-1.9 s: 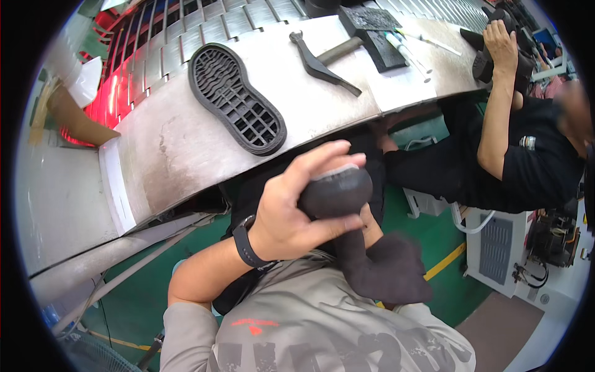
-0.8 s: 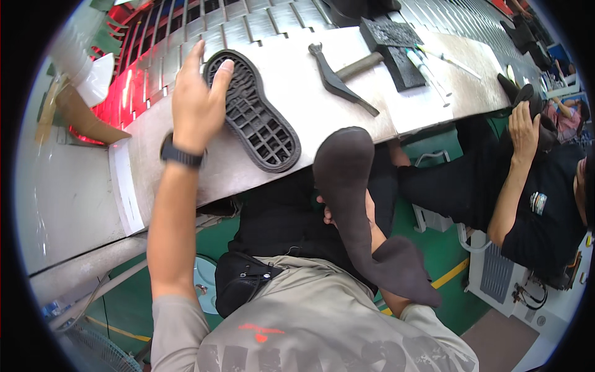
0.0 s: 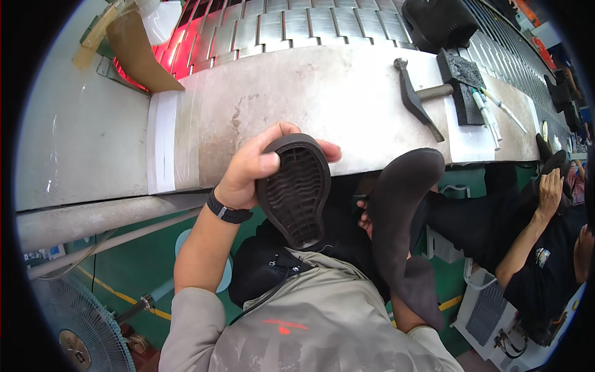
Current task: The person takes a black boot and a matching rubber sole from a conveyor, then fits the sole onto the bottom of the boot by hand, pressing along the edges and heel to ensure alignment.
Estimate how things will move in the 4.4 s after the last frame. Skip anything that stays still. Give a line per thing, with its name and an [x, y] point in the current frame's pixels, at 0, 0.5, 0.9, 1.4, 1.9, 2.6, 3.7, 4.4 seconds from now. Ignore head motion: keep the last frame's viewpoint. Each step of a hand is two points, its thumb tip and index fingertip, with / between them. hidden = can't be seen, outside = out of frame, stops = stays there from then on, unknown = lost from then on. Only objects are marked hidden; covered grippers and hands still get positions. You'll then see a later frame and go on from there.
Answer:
black suede boot: [392, 232] [389, 233] [394, 232] [344, 266] [340, 256] [339, 255] [340, 254] [351, 254]
black rubber sole: [296, 193] [295, 192] [293, 191] [315, 177] [313, 171] [314, 172] [318, 177] [342, 169]
left hand: [275, 147]/[304, 139] [246, 126]/[301, 141] [227, 132]/[297, 150] [260, 116]/[325, 129] [251, 134]/[328, 143] [246, 134]/[328, 151] [256, 143]/[336, 155] [329, 194]/[340, 148]
right hand: [386, 195]/[370, 193] [389, 190]/[369, 183] [379, 195]/[369, 186] [350, 230]/[327, 225] [355, 208]/[326, 218] [353, 206]/[323, 215] [351, 208]/[320, 210] [384, 223]/[348, 223]

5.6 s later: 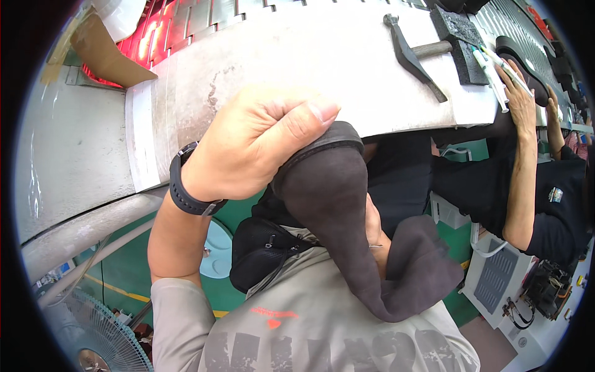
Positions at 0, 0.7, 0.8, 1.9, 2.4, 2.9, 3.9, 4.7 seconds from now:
black suede boot: [346, 240] [346, 230] [350, 232] [315, 56] [326, 39] [318, 43] [298, 54] [299, 58]
black rubber sole: [321, 142] [330, 127] [341, 125] [388, 4] outside outside outside outside
left hand: [331, 102]/[299, 145] [350, 179]/[342, 103] [355, 209]/[359, 102] [358, 35]/outside [358, 27]/outside [352, 21]/outside [334, 16]/outside [327, 23]/outside
right hand: [383, 215]/[346, 219] [347, 190]/[316, 198] [348, 188]/[317, 196] [315, 96]/[355, 51] unknown

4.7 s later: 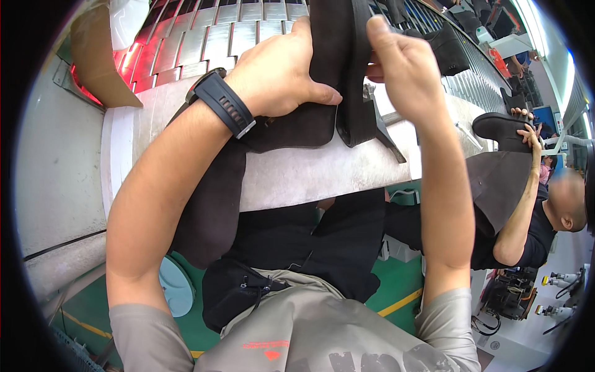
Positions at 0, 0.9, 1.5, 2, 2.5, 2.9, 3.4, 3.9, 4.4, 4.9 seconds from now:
black suede boot: [293, 121] [331, 95] [345, 193] [273, 159] [282, 162] [278, 166] [272, 168] [274, 167] [287, 158] [286, 162]
black rubber sole: [358, 70] [383, 75] [429, 189] [346, 171] [353, 168] [354, 171] [353, 168] [353, 169] [353, 163] [353, 164]
left hand: [322, 90]/[309, 30] [329, 116]/[318, 22] [319, 181]/[341, 126] [286, 207]/[321, 144] [304, 244]/[331, 153] [310, 245]/[334, 152] [308, 245]/[336, 153] [306, 246]/[336, 152] [330, 237]/[335, 154] [326, 239]/[333, 155]
right hand: [371, 15]/[368, 60] outside [419, 265]/[441, 109] [323, 254]/[353, 198] [335, 210]/[340, 209] [347, 215]/[335, 212] [351, 220]/[358, 225] [372, 172]/[367, 203] [360, 176]/[353, 195] [352, 177]/[372, 198]

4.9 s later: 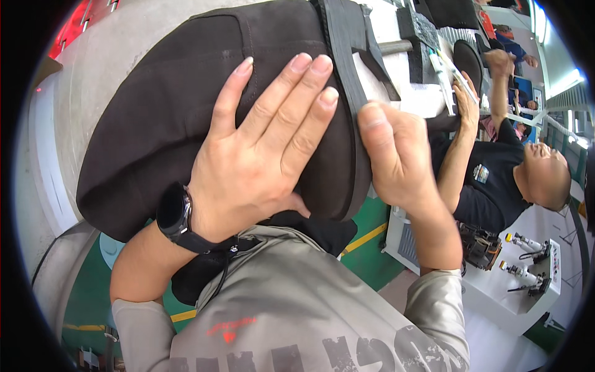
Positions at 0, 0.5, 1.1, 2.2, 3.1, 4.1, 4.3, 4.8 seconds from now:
black suede boot: [256, 93] [251, 91] [292, 77] [318, 50] [342, 54] [436, 87] [490, 136] [504, 218]
black rubber sole: [351, 98] [353, 100] [409, 84] [398, 66] [423, 73] [477, 114] [513, 142] [522, 202]
left hand: [311, 193]/[331, 84] [298, 190]/[330, 81] [350, 32]/outside [375, 18]/outside [364, 23]/outside [410, 128]/outside [412, 184]/[500, 34] [423, 234]/[545, 175]
right hand: [352, 115]/[370, 142] [338, 166]/[359, 106] [346, 151]/[392, 67] outside [491, 2]/outside [512, 52]/[499, 25] [537, 113]/[540, 76] [517, 220]/[549, 161]

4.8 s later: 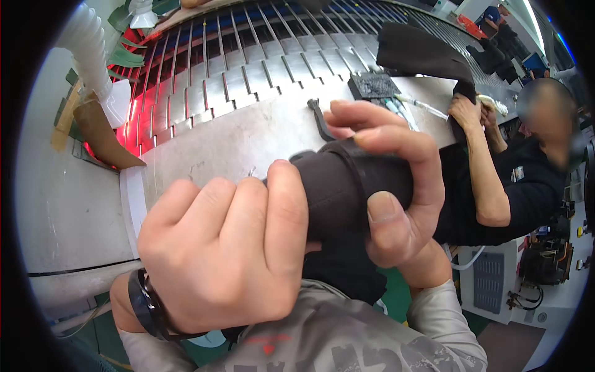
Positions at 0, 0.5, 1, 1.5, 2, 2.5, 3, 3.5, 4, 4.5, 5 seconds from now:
black suede boot: [311, 200] [307, 255] [303, 251] [304, 232] [237, 196] [232, 180] [233, 181] [234, 181] [238, 180] stops
black rubber sole: [367, 181] [346, 231] [340, 224] [336, 211] [283, 189] [273, 194] [272, 194] [268, 194] [274, 190] [273, 190] [270, 186]
left hand: [298, 234]/[271, 160] [307, 281]/[294, 253] [312, 292]/[303, 262] [312, 285]/[294, 238] [269, 260]/[240, 215] [265, 241]/[228, 188] [270, 237]/[229, 190] [266, 235]/[237, 192] [261, 234]/[240, 199] [270, 245]/[240, 203] [278, 211]/[242, 137]
right hand: [365, 198]/[360, 130] [368, 265]/[369, 243] [370, 284]/[383, 264] [375, 275]/[376, 241] [278, 258]/[297, 200] [292, 222]/[259, 198] [290, 217]/[256, 207] [291, 201]/[258, 181] [287, 189]/[272, 182] [288, 193]/[270, 137] [292, 188]/[276, 146]

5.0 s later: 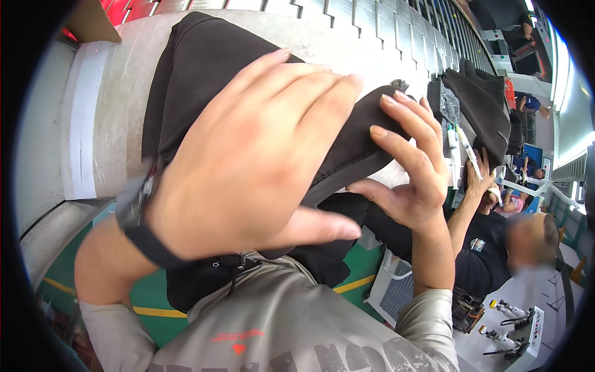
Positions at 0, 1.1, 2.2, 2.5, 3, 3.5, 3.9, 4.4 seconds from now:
black suede boot: [293, 144] [300, 130] [285, 133] [285, 127] [294, 133] [283, 127] [267, 121] [295, 135]
black rubber sole: [339, 179] [370, 167] [346, 153] [350, 154] [359, 149] [353, 141] [320, 149] [362, 167]
left hand: [339, 223]/[347, 86] [338, 191]/[343, 107] [322, 107]/[327, 65] [315, 122]/[327, 74] [355, 175]/[341, 70] [352, 143]/[344, 73] [229, 188]/[261, 142] [379, 56]/[325, 52]
right hand: [351, 183]/[373, 127] [372, 188]/[379, 109] [393, 106]/[379, 125] [336, 145]/[344, 184] [453, 60]/[417, 52] [397, 9]/[360, 35] [405, 29]/[364, 43] [429, 107]/[406, 90]

